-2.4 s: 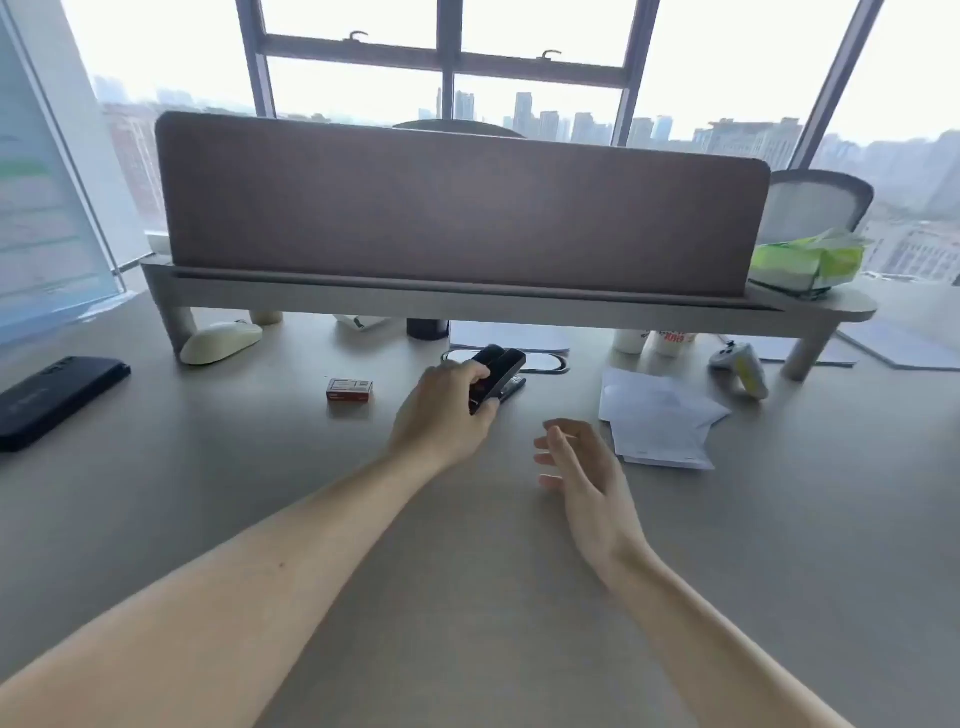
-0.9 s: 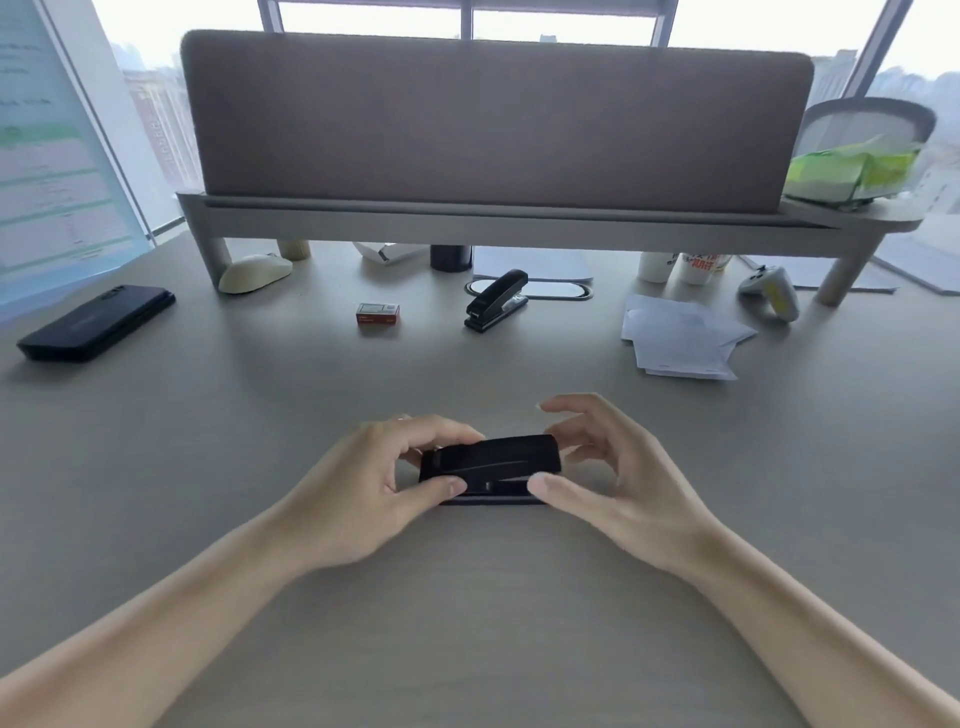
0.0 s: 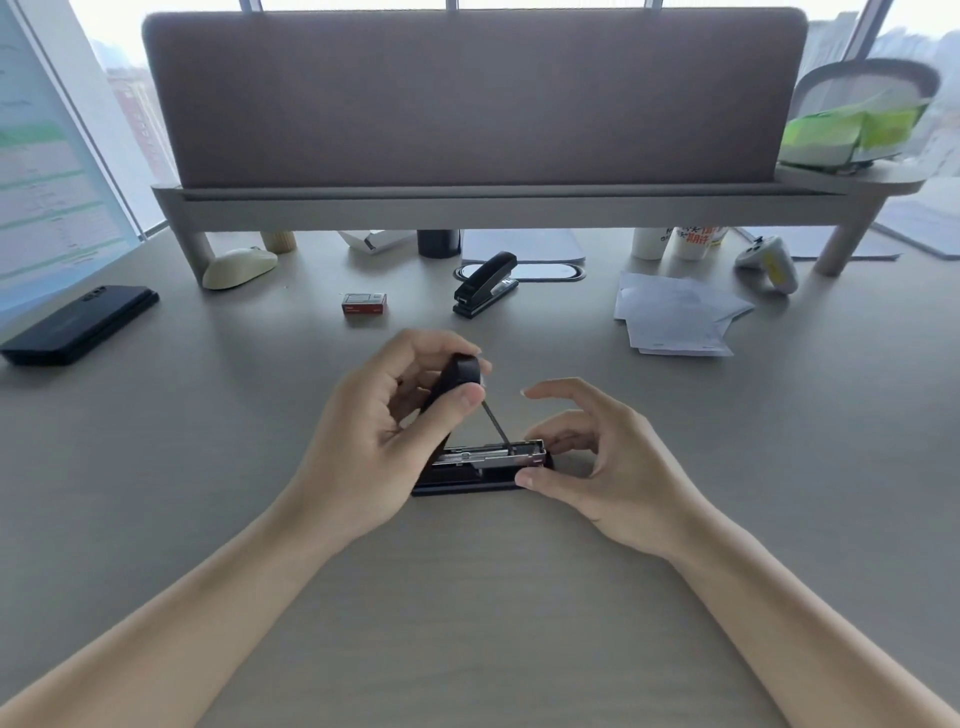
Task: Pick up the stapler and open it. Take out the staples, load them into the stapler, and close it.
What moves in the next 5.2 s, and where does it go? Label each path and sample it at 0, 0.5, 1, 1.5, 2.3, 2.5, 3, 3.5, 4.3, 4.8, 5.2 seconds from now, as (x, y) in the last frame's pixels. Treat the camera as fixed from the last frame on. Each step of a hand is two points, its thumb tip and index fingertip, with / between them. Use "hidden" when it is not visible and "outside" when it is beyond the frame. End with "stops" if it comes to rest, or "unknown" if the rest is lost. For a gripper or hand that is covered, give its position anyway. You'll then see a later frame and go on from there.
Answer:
black stapler: (477, 458) (449, 464) stops
red and white staple box: (365, 303) (365, 303) (365, 303) (377, 304) (398, 306) (472, 343) (484, 405) (491, 406) stops
left hand: (470, 389)/(473, 364) (348, 384)/(361, 367) (327, 434)/(347, 434) (402, 315)/(399, 323) (395, 311)/(408, 303) (477, 363)/(494, 341) (485, 419)/(497, 390) (471, 428)/(490, 390) (471, 421)/(461, 405) (471, 419)/(457, 415) (492, 342)/(486, 353)
right hand: (519, 480)/(523, 400) (518, 477)/(517, 425) (519, 480)/(518, 436) (540, 363)/(511, 387) (543, 327)/(501, 366) (560, 321)/(519, 368) (547, 349)/(523, 388) (513, 432)/(501, 394) (521, 429)/(513, 401) (521, 428)/(512, 400) (516, 370)/(513, 357)

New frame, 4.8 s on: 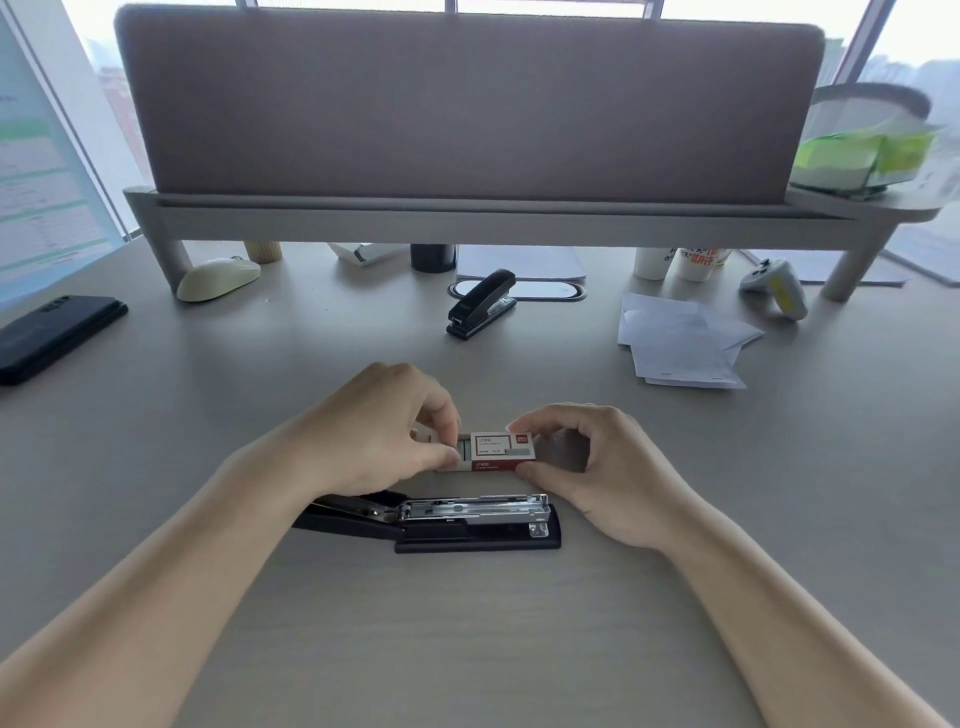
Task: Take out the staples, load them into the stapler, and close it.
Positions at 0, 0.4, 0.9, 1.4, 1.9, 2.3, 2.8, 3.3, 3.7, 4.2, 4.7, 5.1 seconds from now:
black stapler: (438, 521) (438, 521) (438, 521) (438, 521) (485, 533) (492, 535) (482, 522) (485, 525) (440, 528) (459, 526) (507, 505) (540, 518)
strip of staples: hidden (497, 389) (499, 407) (494, 429) (516, 498) (524, 503) hidden hidden hidden hidden hidden hidden
left hand: (465, 459)/(449, 455) (491, 379)/(485, 391) (495, 402)/(492, 403) (486, 448)/(486, 434) (513, 503)/(514, 498) (518, 510)/(519, 507) (515, 525)/(504, 511) (520, 526)/(524, 506) (369, 569)/(376, 510) (418, 500)/(426, 425) (528, 532)/(542, 488) (559, 423)/(510, 504)
right hand: (520, 469)/(511, 437) (518, 409)/(514, 395) (506, 418)/(509, 407) (498, 432)/(496, 413) (538, 528)/(538, 479) (534, 529)/(536, 486) (533, 528)/(538, 487) (535, 529)/(538, 490) (531, 530)/(537, 491) (533, 528)/(533, 501) (537, 529)/(544, 463) (536, 526)/(542, 452)

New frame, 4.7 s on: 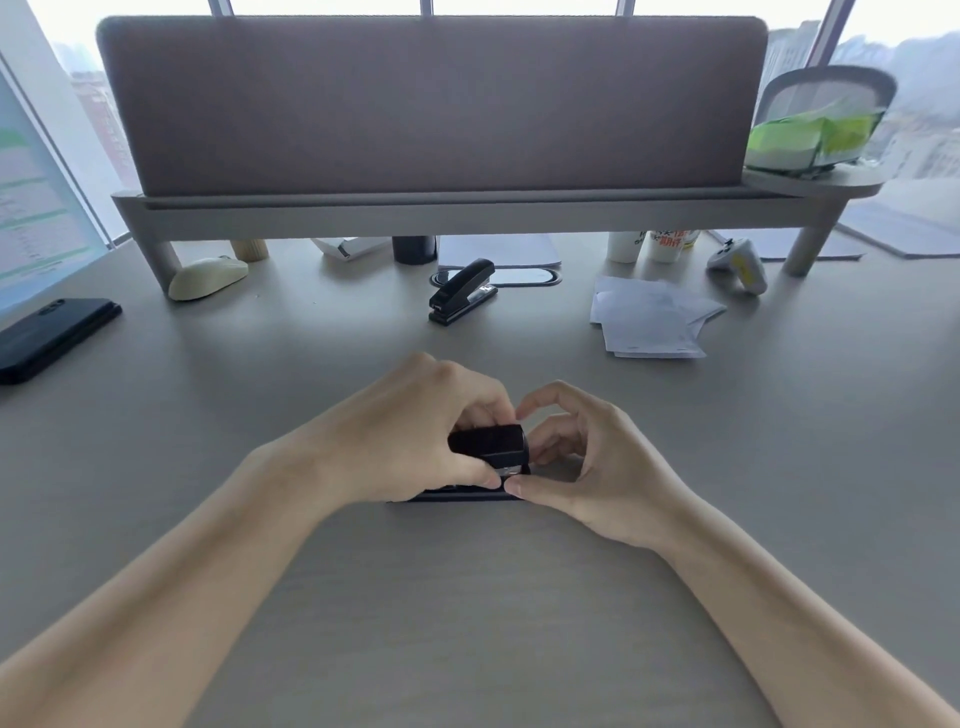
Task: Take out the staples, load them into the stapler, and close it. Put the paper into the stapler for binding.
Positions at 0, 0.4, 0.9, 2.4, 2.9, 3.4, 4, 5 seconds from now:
black stapler: (477, 456) (506, 465) (514, 466) (485, 478) stops
small white paper sheets: (650, 323) (650, 323) (650, 323) (649, 326) (650, 323) (544, 321) (585, 425) (574, 449)
left hand: (501, 484)/(512, 445) (525, 388)/(484, 462) (508, 403)/(508, 428) (517, 354)/(518, 385) (548, 335)/(558, 365) (508, 309)/(523, 340) (505, 382)/(517, 432) (539, 346)/(525, 331)
right hand: (510, 484)/(514, 425) (510, 482)/(513, 416) (509, 485)/(514, 406) (625, 380)/(627, 355) (627, 379)/(642, 333) (564, 459)/(558, 413) (611, 389)/(596, 419) (618, 410)/(624, 454)

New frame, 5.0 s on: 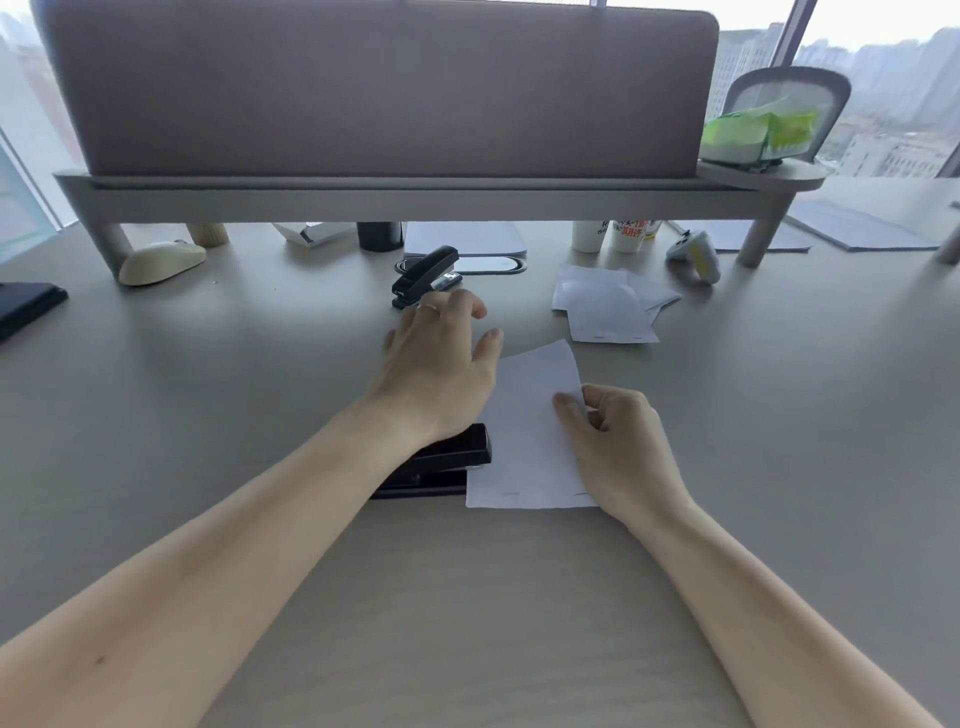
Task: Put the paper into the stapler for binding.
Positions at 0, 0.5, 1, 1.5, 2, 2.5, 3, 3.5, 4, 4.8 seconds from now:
black stapler: (432, 462) (441, 473) (441, 476) (447, 480) (447, 480) (449, 483) (446, 475) (450, 454) (442, 450) (330, 452)
small white paper sheets: (530, 429) (530, 430) (529, 429) (532, 431) (530, 430) (532, 430) (531, 431) (529, 430) (524, 431) (579, 357)
left hand: (494, 328)/(481, 314) (507, 352)/(486, 330) (503, 355)/(484, 334) (508, 365)/(492, 344) (507, 370)/(497, 345) (503, 384)/(507, 348) (491, 364)/(501, 334) (500, 433)/(501, 409) (489, 462)/(495, 432) (496, 372)/(499, 394)
right hand: (570, 390)/(577, 433) (567, 395)/(582, 438) (565, 396)/(583, 438) (567, 397)/(584, 437) (565, 397)/(580, 434) (564, 397)/(573, 432) (566, 397)/(575, 432) (559, 400)/(554, 420) (487, 457)/(567, 329) (564, 381)/(620, 325)

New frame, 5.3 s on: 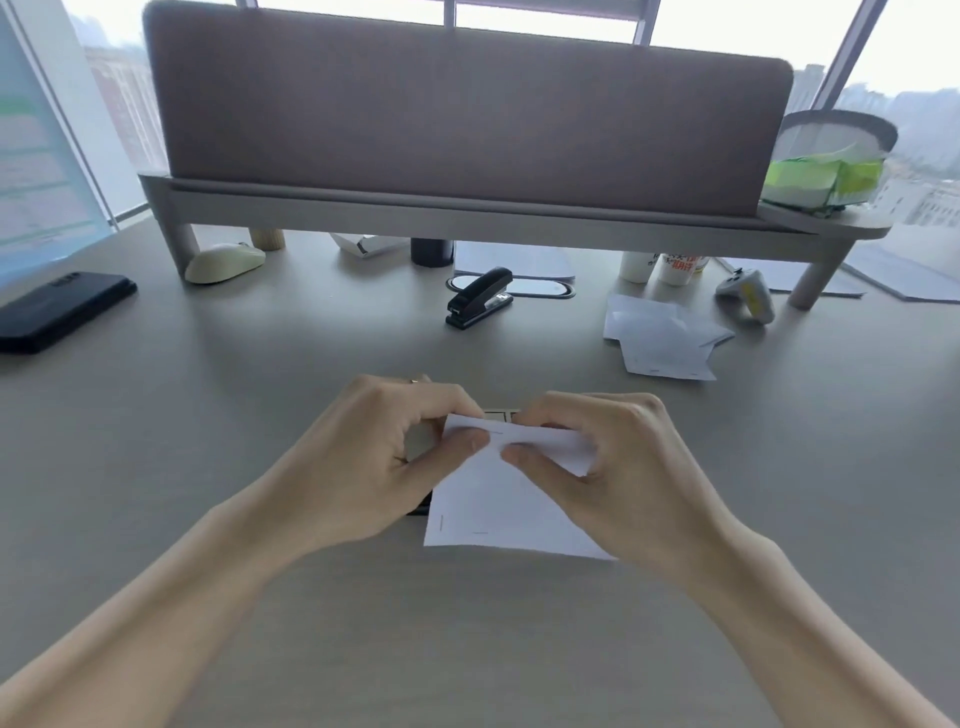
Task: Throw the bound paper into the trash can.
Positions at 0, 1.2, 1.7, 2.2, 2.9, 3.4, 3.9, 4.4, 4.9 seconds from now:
small white paper sheets: (518, 489) (522, 483) (523, 480) (525, 477) (596, 437) outside hidden outside outside
right hand: (515, 443)/(522, 447) (548, 434)/(554, 463) unknown

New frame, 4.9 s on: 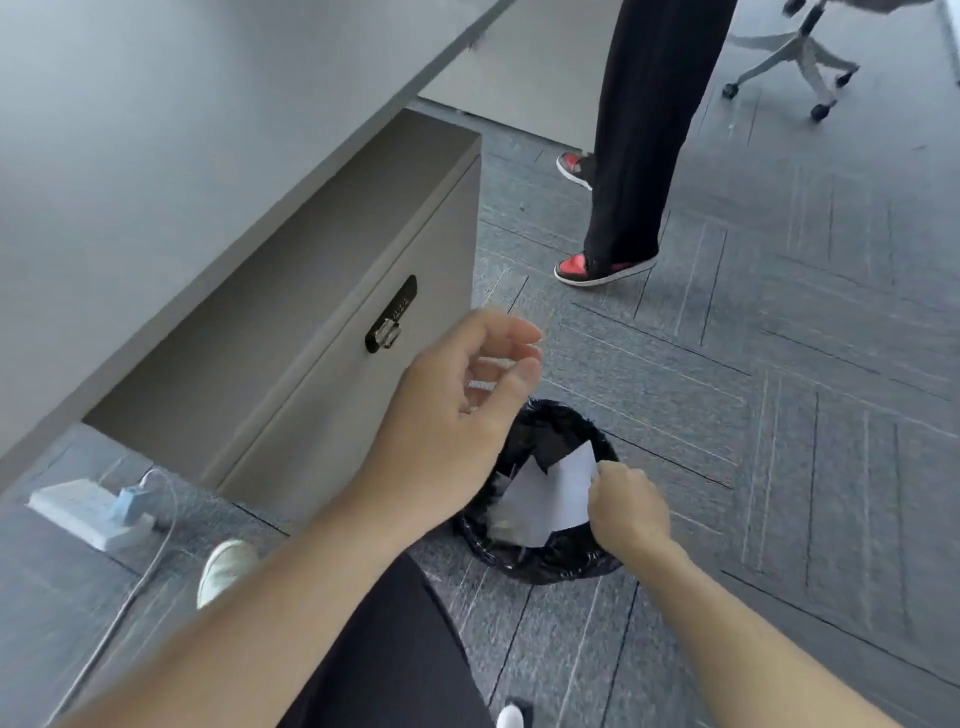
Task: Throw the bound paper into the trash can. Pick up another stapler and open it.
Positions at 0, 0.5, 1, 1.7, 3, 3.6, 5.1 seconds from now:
small white paper sheets: (569, 488) (546, 498) (539, 500) (539, 500) hidden hidden hidden
left hand: (532, 364)/(544, 344) (520, 390)/(534, 372) (539, 397)/(555, 380) unknown
right hand: (613, 484)/(611, 504) (589, 495)/(588, 502) (592, 458)/(603, 449) outside/(688, 143) unknown

